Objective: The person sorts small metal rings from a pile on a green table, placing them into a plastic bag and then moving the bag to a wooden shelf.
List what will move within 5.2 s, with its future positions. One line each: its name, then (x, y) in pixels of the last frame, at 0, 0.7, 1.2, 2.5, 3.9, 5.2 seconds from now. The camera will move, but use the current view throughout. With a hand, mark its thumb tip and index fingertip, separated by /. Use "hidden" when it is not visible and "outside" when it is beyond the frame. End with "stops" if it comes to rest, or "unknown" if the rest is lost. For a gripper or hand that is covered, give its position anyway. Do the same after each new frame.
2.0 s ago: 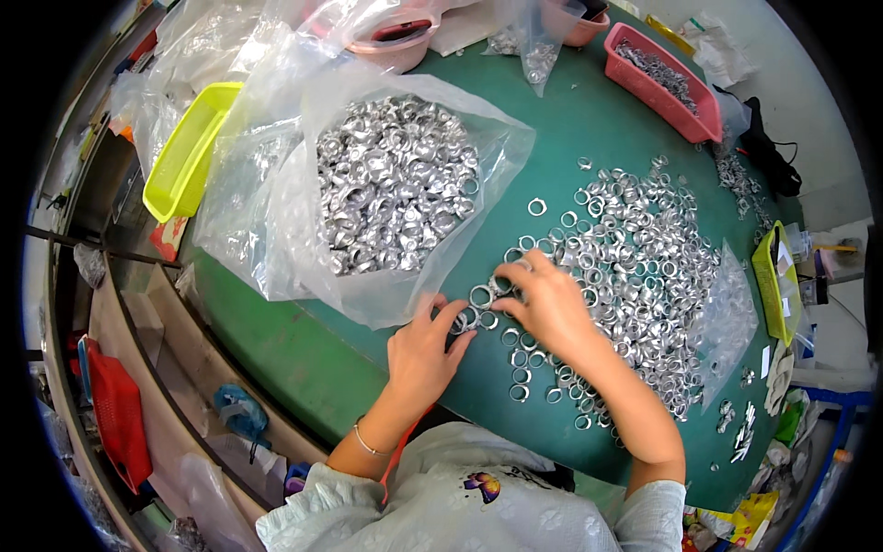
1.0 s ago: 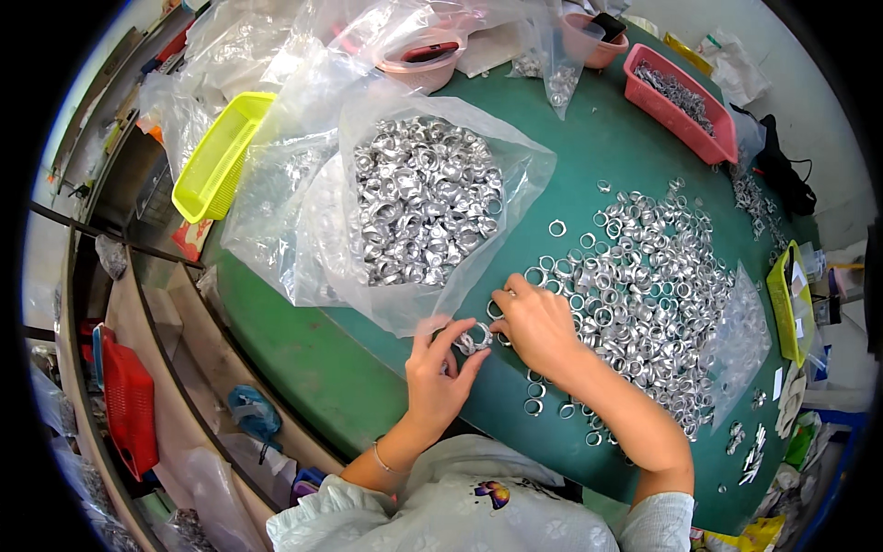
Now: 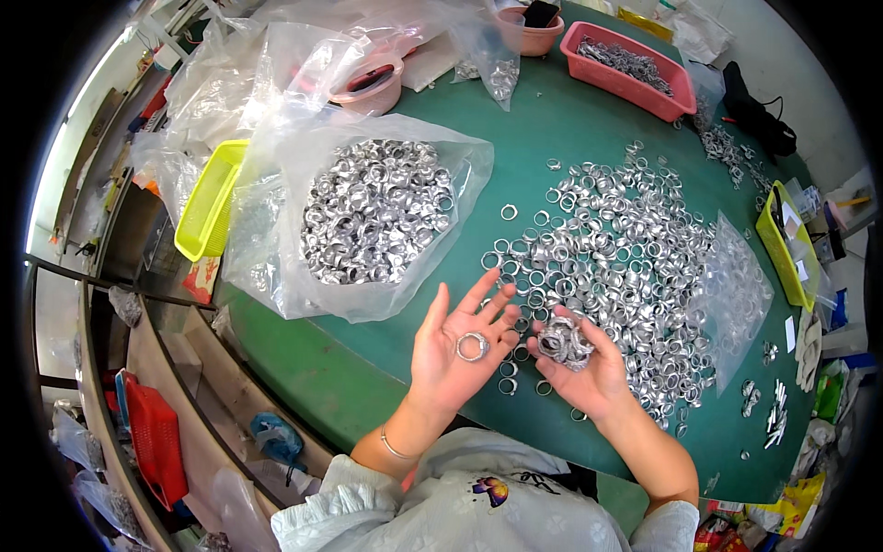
small clear plastic bag of rings: (737, 293) (737, 293) (737, 293) (757, 289) stops
handful of silver metal rings: (563, 342) (575, 379) (653, 392) (754, 276) hidden hidden
silver metal ring: (472, 346) (507, 369) hidden hidden hidden hidden
left hand: (443, 282)/(494, 270) (454, 313)/(535, 290) (635, 405)/(669, 356) (794, 256)/(792, 250) (635, 288)/(659, 273) (661, 281)/(668, 273)
right hand: (584, 322)/(556, 307) (598, 361)/(569, 346) (669, 383)/(660, 361) (754, 258)/(767, 267) (650, 329)/(661, 309) (650, 356)/(663, 330)

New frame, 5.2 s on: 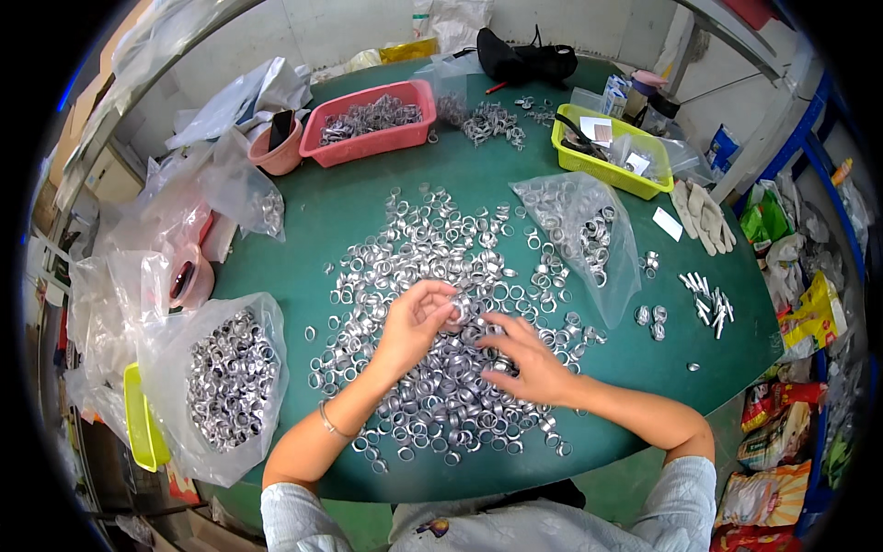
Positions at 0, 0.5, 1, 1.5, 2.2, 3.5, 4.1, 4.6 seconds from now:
handful of silver metal rings: (453, 316) (448, 386) (447, 391) (445, 389) (442, 387) (480, 388) (472, 399) (288, 376)
left hand: (451, 308)/(456, 295) (445, 382)/(448, 353) (456, 382)/(460, 361) (474, 376)/(473, 354) (456, 371)/(462, 345) (456, 380)/(472, 366) (477, 394)/(495, 381) (268, 351)/(268, 331)
right hand: (489, 373)/(485, 345) (509, 289)/(513, 278) (529, 313)/(517, 300) (510, 362)/(511, 343) (515, 356)/(519, 351) (481, 401)/(469, 366) (482, 412)/(468, 372) (508, 373)/(502, 359)

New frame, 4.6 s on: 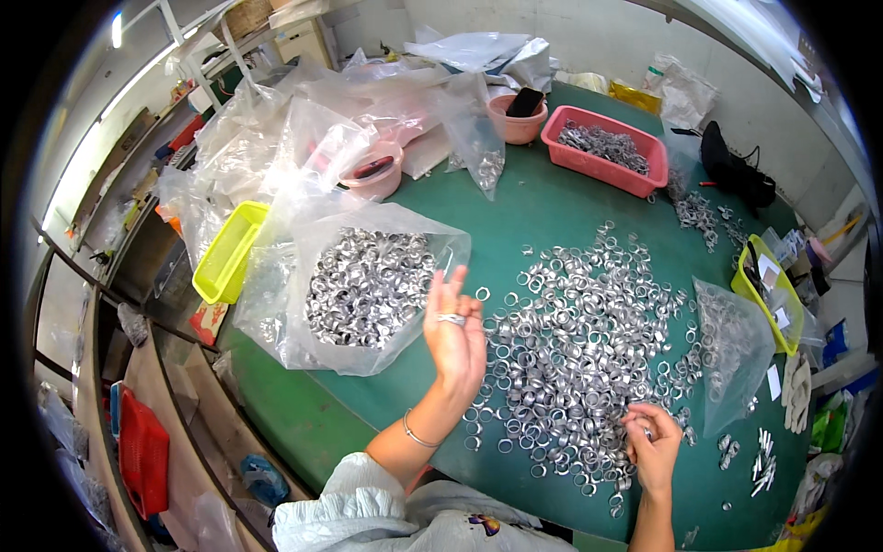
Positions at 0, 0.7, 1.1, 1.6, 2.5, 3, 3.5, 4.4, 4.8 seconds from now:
handful of silver metal rings: (450, 319) (584, 433) (582, 445) (579, 430) (565, 429) (559, 423) (566, 421) (560, 411) (559, 407)
left hand: (451, 287)/(453, 270) (585, 443)/(605, 423) (573, 460)/(606, 437) (580, 415)/(599, 412) (580, 417)/(599, 405) (577, 389)/(594, 383) (583, 395)/(598, 388) (572, 383)/(582, 397) (572, 371)/(592, 365)
right hand: (629, 424)/(631, 411) (663, 419)/(668, 404) (646, 429)/(653, 420) (665, 370)/(673, 350) (652, 314)/(656, 309) (595, 407)/(596, 395) (601, 400)/(600, 388) (619, 278)/(622, 267) (626, 319)/(623, 307)

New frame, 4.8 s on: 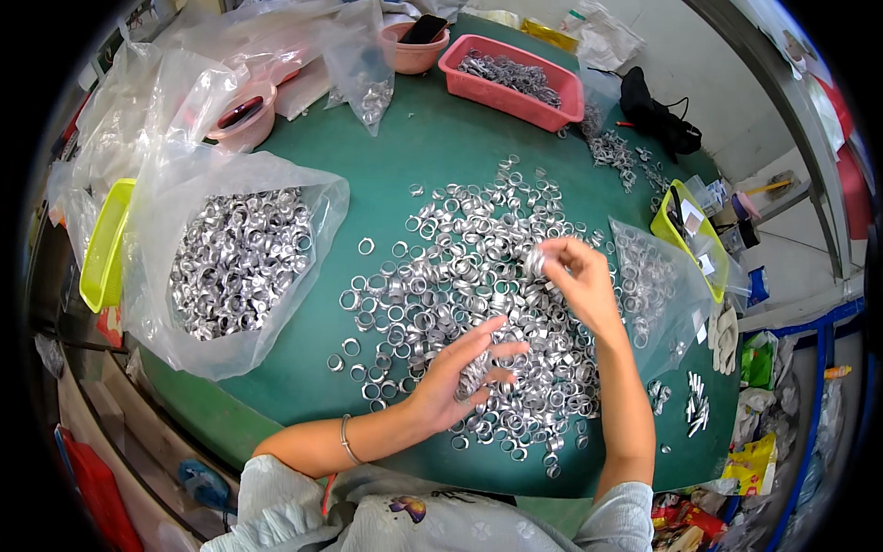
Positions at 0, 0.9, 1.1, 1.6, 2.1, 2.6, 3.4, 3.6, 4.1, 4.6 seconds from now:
handful of silver metal rings: (473, 374) (493, 407) (495, 409) (499, 425) (482, 474) (474, 489) (482, 498) (489, 494) (512, 472) (495, 435)
left hand: (484, 333)/(505, 321) (519, 412)/(527, 408) (520, 414)/(527, 412) (523, 436)/(524, 442) (487, 503)/(479, 506) (477, 519)/(472, 519) (483, 522)/(479, 521) (485, 517)/(484, 516) (513, 495)/(514, 493) (518, 437)/(526, 450)
right hand: (543, 268)/(539, 254) (515, 326)/(528, 280) (514, 381)/(506, 339) (547, 401)/(548, 370) (559, 337)/(561, 312) (562, 450)/(574, 433) (491, 425)/(488, 384) (497, 395)/(487, 366) (513, 357)/(517, 320) (414, 307)/(409, 292)

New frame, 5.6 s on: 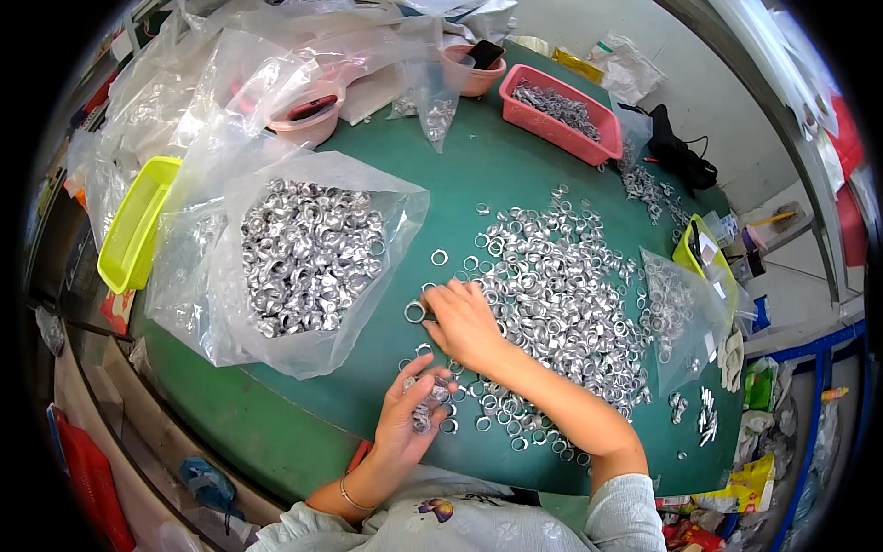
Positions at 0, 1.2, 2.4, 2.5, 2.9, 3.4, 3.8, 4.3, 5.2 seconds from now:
handful of silver metal rings: (426, 403) (452, 428) (440, 437) (444, 450) (459, 475) (457, 460) (455, 448) (459, 450) (487, 456)
small stack of silver metal rings: hidden hidden hidden hidden hidden hidden hidden (602, 348) (583, 405)
left hand: (426, 378)/(428, 356) (433, 410)/(454, 399) (434, 435)/(445, 412) (441, 449)/(454, 426) (465, 477)/(480, 461) (461, 456)/(476, 434) (455, 439)/(469, 419) (456, 443)/(469, 424) (478, 446)/(495, 430)
right hand: (430, 325)/(430, 311) (540, 363)/(539, 332) (533, 365)/(535, 332) (531, 361)/(537, 325) (570, 316)/(569, 301) (521, 403)/(539, 362) (522, 445)/(530, 412) (598, 352)/(605, 348) (602, 397)/(589, 396)

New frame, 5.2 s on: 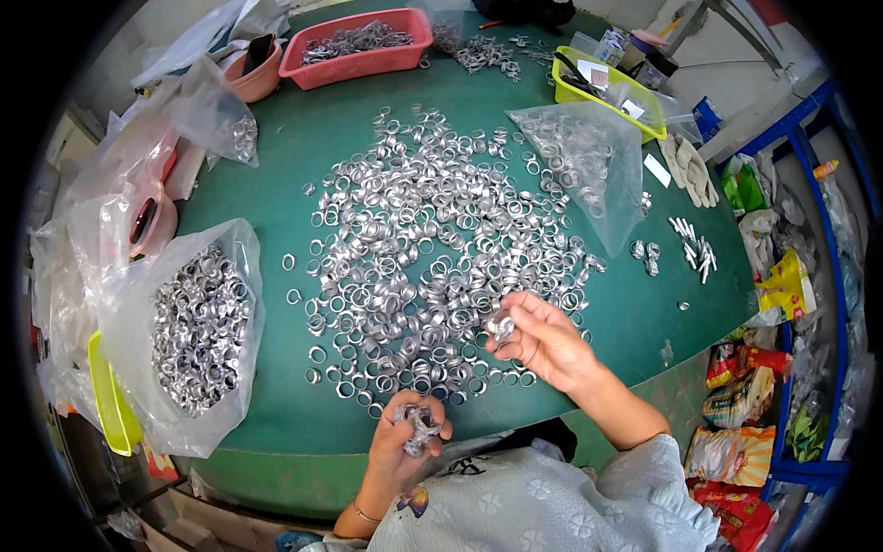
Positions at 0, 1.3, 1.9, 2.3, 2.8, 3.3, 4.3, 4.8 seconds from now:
small stack of silver metal rings: hidden hidden hidden hidden hidden (568, 307) (493, 376) (459, 321)
left hand: (400, 423)/(415, 397) (420, 422)/(427, 400) (418, 417)/(422, 394) (421, 419)/(428, 397) (416, 421)/(423, 401) (421, 423)/(428, 402) (427, 422)/(435, 402) unknown
right hand: (518, 307)/(503, 311) (469, 318)/(473, 266) (509, 345)/(517, 293) (488, 393)/(492, 326) (495, 406)/(485, 377) (569, 316)/(568, 316) (490, 392)/(486, 361) (461, 328)/(433, 313)

